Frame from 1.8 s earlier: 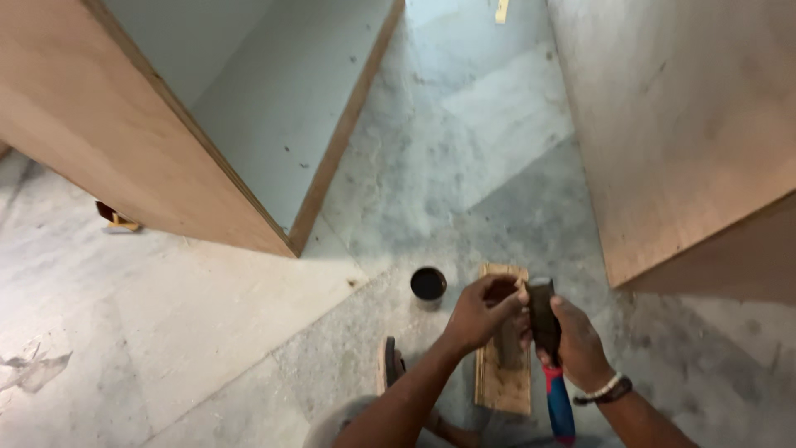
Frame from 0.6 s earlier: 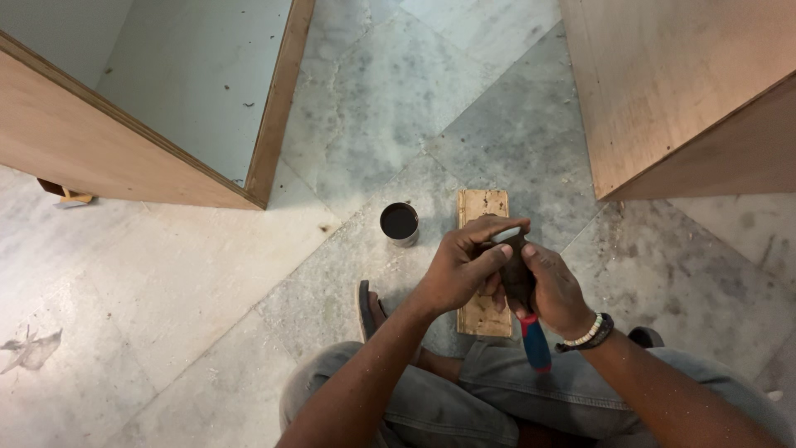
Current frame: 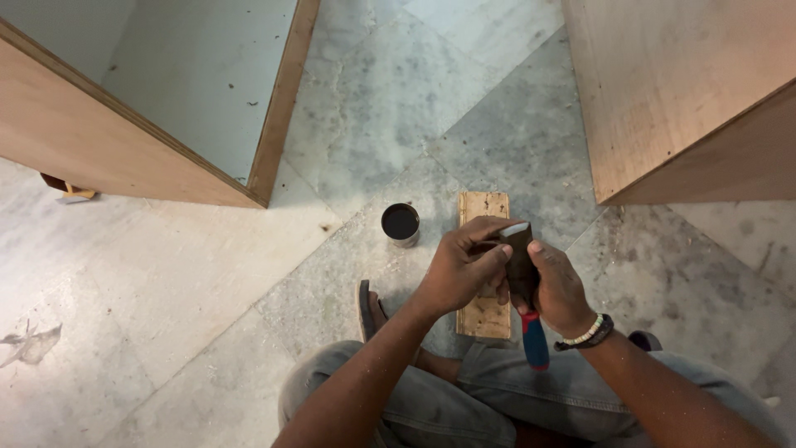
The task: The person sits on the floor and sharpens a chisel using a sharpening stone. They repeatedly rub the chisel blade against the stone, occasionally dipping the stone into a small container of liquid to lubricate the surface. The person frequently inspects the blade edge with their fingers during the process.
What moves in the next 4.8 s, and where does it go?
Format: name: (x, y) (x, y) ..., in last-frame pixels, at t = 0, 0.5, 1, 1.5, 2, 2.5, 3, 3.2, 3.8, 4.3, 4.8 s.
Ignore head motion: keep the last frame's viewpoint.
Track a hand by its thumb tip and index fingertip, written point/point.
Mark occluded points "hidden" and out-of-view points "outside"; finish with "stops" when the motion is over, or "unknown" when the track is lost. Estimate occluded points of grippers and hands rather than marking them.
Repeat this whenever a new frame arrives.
chisel with blue and red handle: (525, 297) (523, 304) (525, 305) (533, 295) (519, 302) (516, 301) (515, 327) (512, 343) (516, 326) (528, 305) (526, 307)
left hand: (507, 248)/(521, 226) (507, 249)/(514, 232) (497, 236)/(501, 239) (489, 223)/(481, 249) (389, 213)/(454, 179) (380, 210)/(457, 175) (381, 210)/(471, 176) (390, 210)/(498, 180) (415, 194)/(480, 187) (513, 252)/(527, 229) (509, 252)/(525, 231)
right hand: (539, 241)/(503, 267) (525, 254)/(494, 273) (524, 256)/(491, 265) (540, 242)/(504, 243) (471, 304)/(463, 266) (472, 304)/(466, 264) (510, 278)/(482, 294) (499, 289)/(480, 315) (509, 274)/(484, 292) (530, 253)/(501, 274) (530, 254)/(501, 274)

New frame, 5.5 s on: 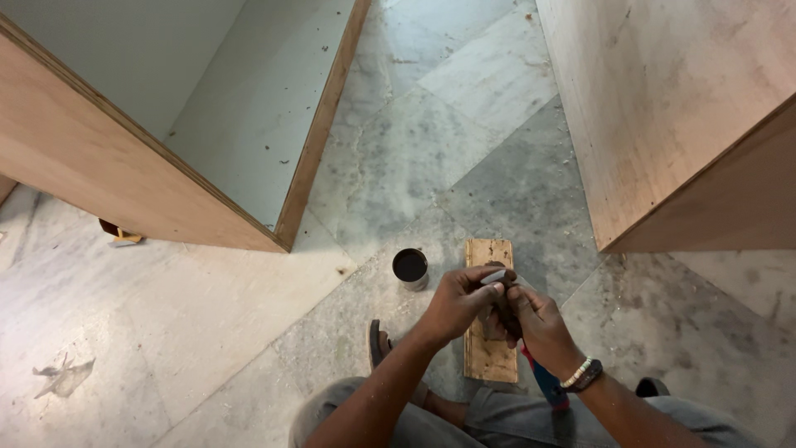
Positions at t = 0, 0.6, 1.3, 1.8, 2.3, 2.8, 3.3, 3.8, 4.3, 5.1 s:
chisel with blue and red handle: (522, 340) (525, 335) (515, 319) (520, 323) (526, 322) (544, 328) stops
left hand: (498, 284)/(511, 274) (493, 286)/(499, 274) (481, 294)/(480, 280) (488, 293)/(494, 264) (481, 279)/(478, 254) (505, 319)/(464, 280) (479, 303)/(487, 317) (485, 306)/(469, 296) (499, 321)/(481, 303) (511, 322)/(475, 288)
right hand: (516, 290)/(494, 305) (505, 294)/(492, 312) (493, 297)/(490, 312) (508, 281)/(493, 297) (519, 273)/(501, 285) (534, 269)/(515, 280) (542, 267)/(523, 275) (530, 269)/(515, 277) stops

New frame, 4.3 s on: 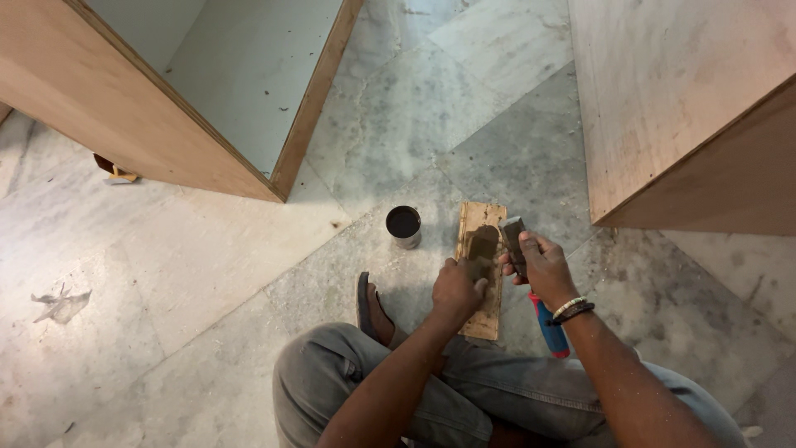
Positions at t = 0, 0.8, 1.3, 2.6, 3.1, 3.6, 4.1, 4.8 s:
chisel with blue and red handle: (534, 290) (533, 288) (539, 295) (546, 316) (543, 292) (543, 282) (538, 299) (537, 301)
small stained wooden board: (479, 270) (479, 270) (478, 275) (470, 267) (473, 266) (472, 266) (471, 260) (467, 258)
left hand: (485, 283)/(469, 265) (496, 284)/(465, 250) (503, 310)/(451, 255) (477, 315)/(438, 268) (483, 316)/(440, 265) (481, 317)/(437, 267) (485, 309)/(439, 261) (478, 304)/(437, 258)
right hand: (524, 234)/(508, 244) (526, 230)/(510, 239) (523, 233)/(512, 238) (491, 293)/(497, 255) (498, 277)/(489, 252) (497, 272)/(483, 245) (492, 287)/(478, 261) (493, 286)/(482, 256)

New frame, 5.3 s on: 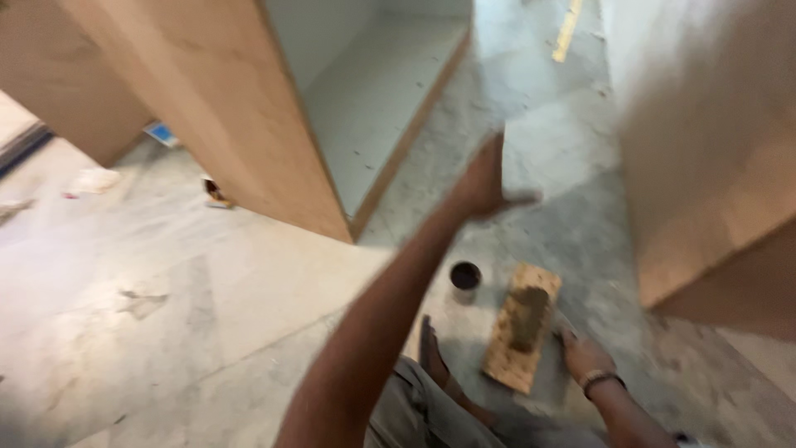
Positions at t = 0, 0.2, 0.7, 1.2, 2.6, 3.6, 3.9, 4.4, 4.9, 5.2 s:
chisel with blue and red handle: (582, 358) (591, 361) (590, 364) (605, 370) (608, 348) (609, 348) (602, 374) (610, 341) (600, 383) (603, 371)
dark sharpening stone: (525, 327) (525, 327) (525, 327) (534, 343) (534, 344) (533, 343) stops
right hand: (569, 344)/(568, 338) (581, 353)/(573, 330) (577, 353)/(571, 331) (559, 363)/(539, 330) (563, 337)/(548, 308) (572, 339)/(547, 311) (565, 356)/(547, 326) (568, 331)/(548, 301) (568, 361)/(536, 330) (561, 354)/(540, 326)

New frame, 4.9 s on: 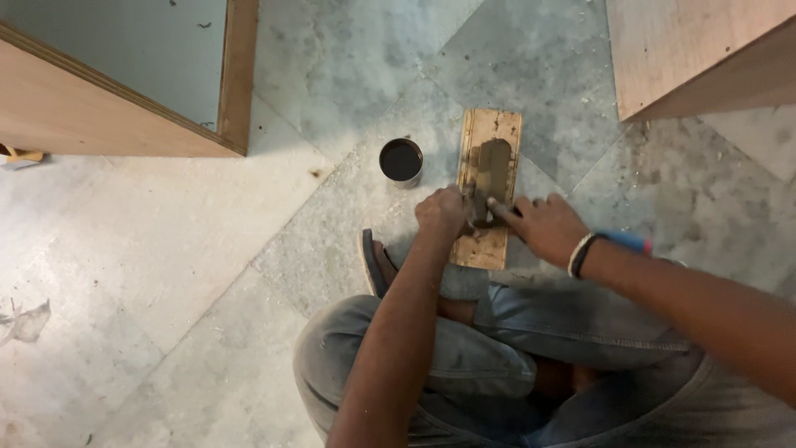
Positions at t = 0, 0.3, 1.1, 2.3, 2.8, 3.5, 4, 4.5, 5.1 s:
chisel with blue and red handle: (570, 230) (572, 217) (591, 144) (583, 210) (573, 226) (570, 203) (571, 219) (567, 192) (580, 204)
dark sharpening stone: (485, 199) (487, 198) (488, 188) (499, 169) stops
left hand: (469, 208)/(456, 198) (473, 221)/(455, 198) (479, 217)/(453, 188) (499, 194)/(481, 151) (490, 268)/(493, 195) (495, 242)/(497, 163) (495, 261)/(499, 176) (501, 246)/(495, 163) (506, 252)/(501, 167)
right hand: (532, 214)/(492, 189) (524, 210)/(496, 185) (552, 139)/(538, 122) (520, 209)/(510, 172) (513, 221)/(502, 199) (515, 192)/(502, 179) (524, 207)/(502, 182) (526, 190)/(504, 161) (533, 192)/(507, 166)

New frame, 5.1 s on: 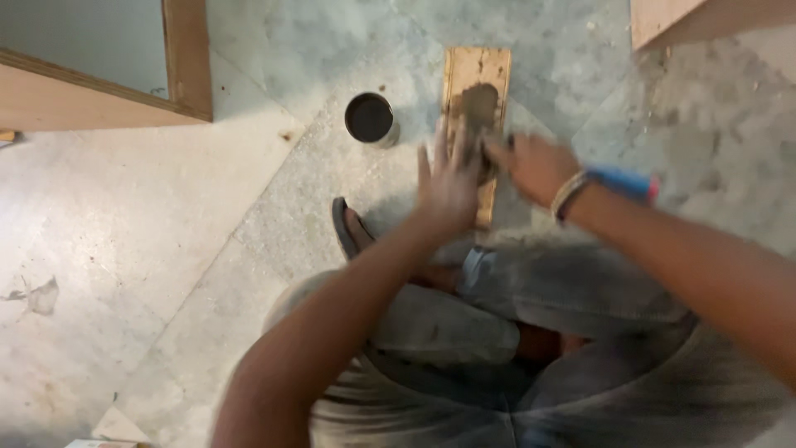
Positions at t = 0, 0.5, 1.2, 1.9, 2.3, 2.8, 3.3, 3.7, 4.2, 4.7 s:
chisel with blue and red handle: (568, 172) (563, 191) (560, 153) (555, 154) (554, 156) (556, 164) (559, 170) (560, 147) (558, 178) (534, 204)
left hand: (487, 230)/(477, 137) (482, 233)/(480, 139) (492, 224)/(476, 133) (496, 214)/(474, 123) (488, 226)/(473, 142) (494, 227)/(473, 143) (493, 212)/(467, 134) (497, 196)/(470, 109) (498, 203)/(482, 132) (440, 135)/(429, 104)
right hand: (517, 160)/(487, 133) (521, 175)/(491, 151) (506, 154)/(483, 131) (511, 151)/(484, 127) (508, 159)/(483, 140) (499, 154)/(486, 143) (506, 149)/(482, 129) (508, 131)/(481, 108) (503, 171)/(489, 153) (501, 171)/(473, 142)

